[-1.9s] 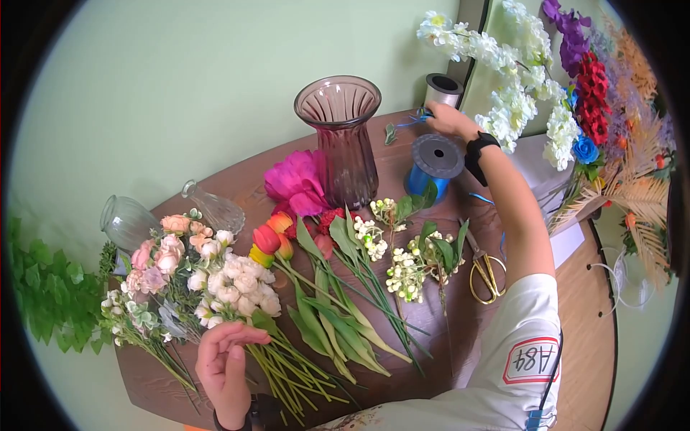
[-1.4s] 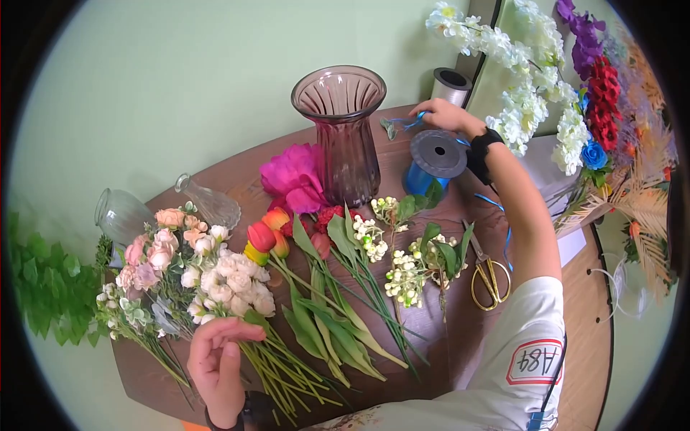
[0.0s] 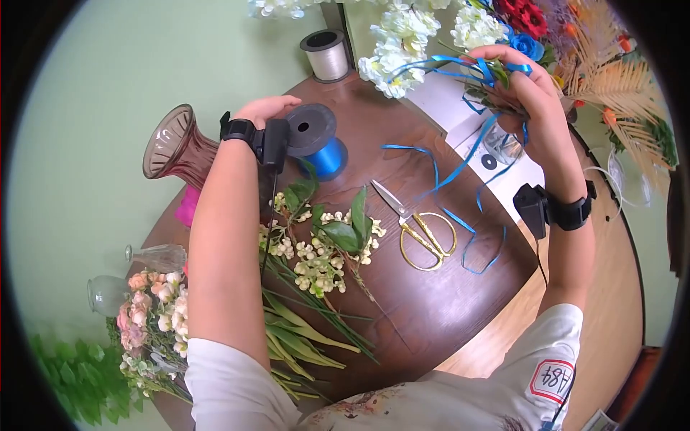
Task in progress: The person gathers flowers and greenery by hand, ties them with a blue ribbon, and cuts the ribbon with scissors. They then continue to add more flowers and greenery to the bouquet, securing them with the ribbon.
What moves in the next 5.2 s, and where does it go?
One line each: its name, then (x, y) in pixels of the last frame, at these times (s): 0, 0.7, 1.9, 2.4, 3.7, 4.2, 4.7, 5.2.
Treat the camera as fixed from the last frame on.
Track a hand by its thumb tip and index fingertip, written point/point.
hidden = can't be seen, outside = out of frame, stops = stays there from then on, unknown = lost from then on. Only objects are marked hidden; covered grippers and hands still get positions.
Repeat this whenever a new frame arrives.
bunch of blue ribbon scraps and leaves: (492, 81) (465, 85) (103, 366) hidden outside outside outside outside
left hand: (300, 100)/(305, 110) (298, 91)/(290, 104) outside outside outside outside outside outside
right hand: (507, 79)/(469, 55) (477, 82)/(438, 65) (97, 408)/(72, 372) unknown

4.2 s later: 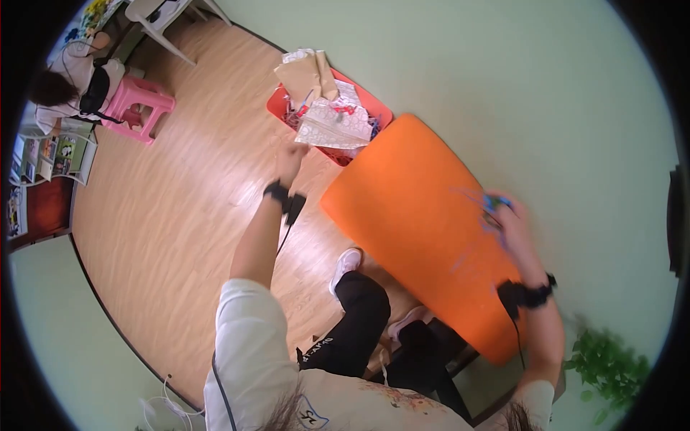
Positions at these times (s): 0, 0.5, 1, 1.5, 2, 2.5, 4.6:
bunch of blue ribbon scraps and leaves: (494, 210) (371, 119) (341, 108) (341, 108) hidden hidden hidden
left hand: (301, 150)/(305, 148) (237, 309)/(241, 305) (243, 307)/(246, 302) (310, 296)/(316, 291) (421, 423)/(430, 418) outside unknown
right hand: (493, 204)/(482, 196) (357, 115)/(355, 115) (364, 105)/(363, 104) (480, 182)/(472, 191) outside outside unknown

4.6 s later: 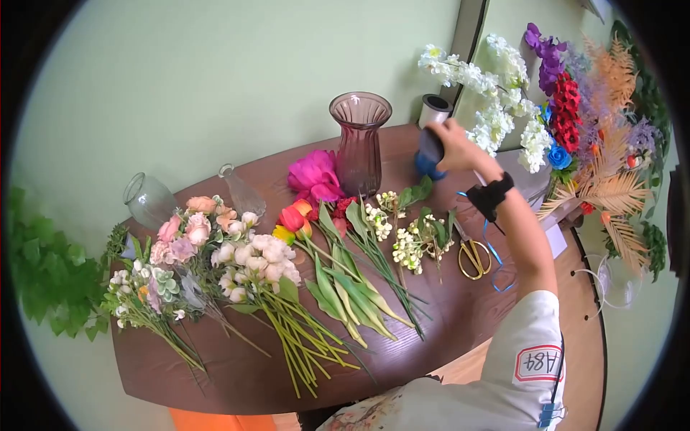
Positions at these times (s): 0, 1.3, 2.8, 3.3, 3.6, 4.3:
blue ribbon spool: hidden (321, 300) (282, 302) (252, 283) (266, 270) (253, 272)

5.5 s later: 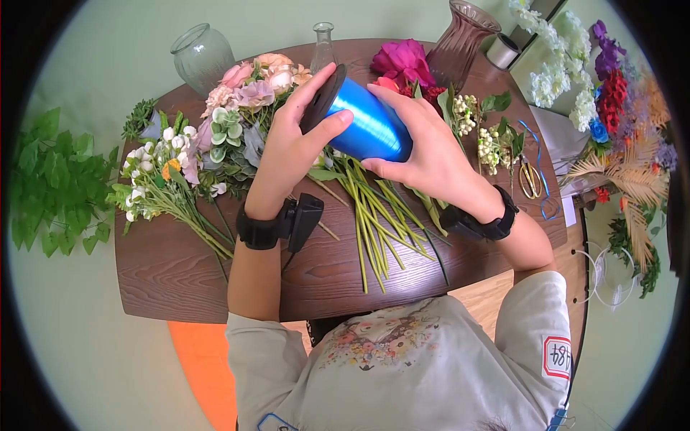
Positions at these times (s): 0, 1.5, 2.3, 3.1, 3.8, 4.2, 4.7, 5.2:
blue ribbon spool: (362, 122) (408, 120) (401, 121) (403, 130) (402, 137) (391, 122) (397, 138) (394, 136)
left hand: (350, 114)/(335, 70) (402, 92)/(383, 46) (411, 127)/(394, 57) (400, 138)/(381, 58) (399, 139)/(388, 60) (384, 117)/(368, 57) (390, 136)/(384, 65) (380, 124)/(373, 64)
right hand: (374, 160)/(378, 88) (420, 147)/(402, 90) (402, 163)/(406, 93) (407, 166)/(411, 89) (426, 155)/(402, 100) (401, 158)/(407, 89) (414, 168)/(395, 106) (411, 165)/(400, 99)

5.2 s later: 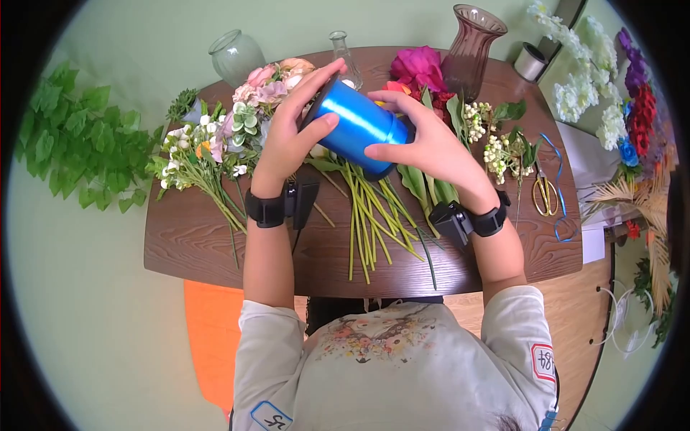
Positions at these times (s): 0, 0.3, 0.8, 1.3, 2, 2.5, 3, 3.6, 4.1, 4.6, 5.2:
blue ribbon spool: (359, 127) (344, 120) (358, 111) (364, 124) (357, 97) (339, 102) (340, 105) (336, 105) (328, 125) (333, 94) (341, 104)
left hand: (338, 116)/(340, 67) (324, 107)/(320, 59) (348, 96)/(336, 51) (344, 98)/(339, 55) (362, 81)/(308, 46) (341, 79)/(298, 60) (356, 84)/(294, 62) (340, 86)/(285, 57) (277, 122)/(285, 42) (344, 98)/(322, 72) (355, 97)/(342, 82)
right hand: (371, 152)/(375, 97) (377, 137)/(381, 83) (365, 151)/(377, 87) (385, 125)/(361, 109) (356, 153)/(392, 71) (363, 150)/(361, 112) (372, 139)/(379, 130) (376, 146)/(385, 107) (376, 165)/(353, 108) (374, 133)/(380, 97) (389, 137)/(387, 123)

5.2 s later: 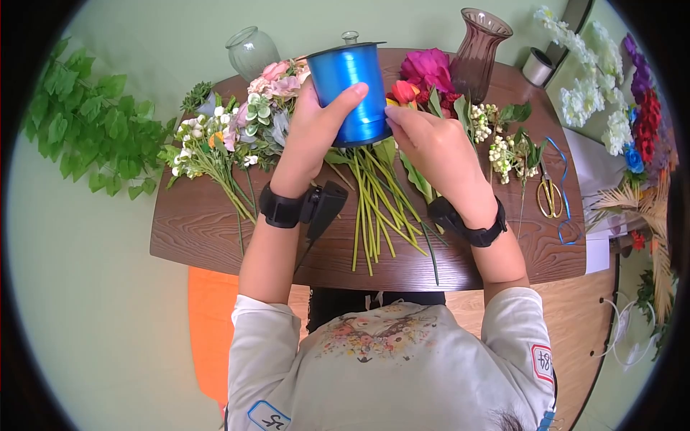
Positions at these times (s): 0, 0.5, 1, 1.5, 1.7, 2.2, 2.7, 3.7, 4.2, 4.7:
blue ribbon spool: (350, 95) (356, 101) (336, 98) (338, 76) (319, 77) (333, 94) (329, 86) (318, 102) (319, 107) (322, 111)
left hand: (364, 88)/(352, 76) (374, 94)/(355, 78) (323, 96)/(340, 74) (328, 92)/(339, 69) (317, 80)/(328, 68) (308, 107)/(340, 70) (333, 102)/(328, 75) (307, 114)/(325, 86) (292, 119)/(324, 90) (293, 126)/(328, 89)
right hand: (395, 127)/(393, 114) (397, 125)/(405, 120) (389, 125)/(395, 104) (369, 136)/(376, 89) (367, 133)/(380, 93) (374, 135)/(372, 91) (397, 106)/(389, 90) (378, 122)/(377, 111) (368, 132)/(365, 120) (376, 133)/(379, 125)

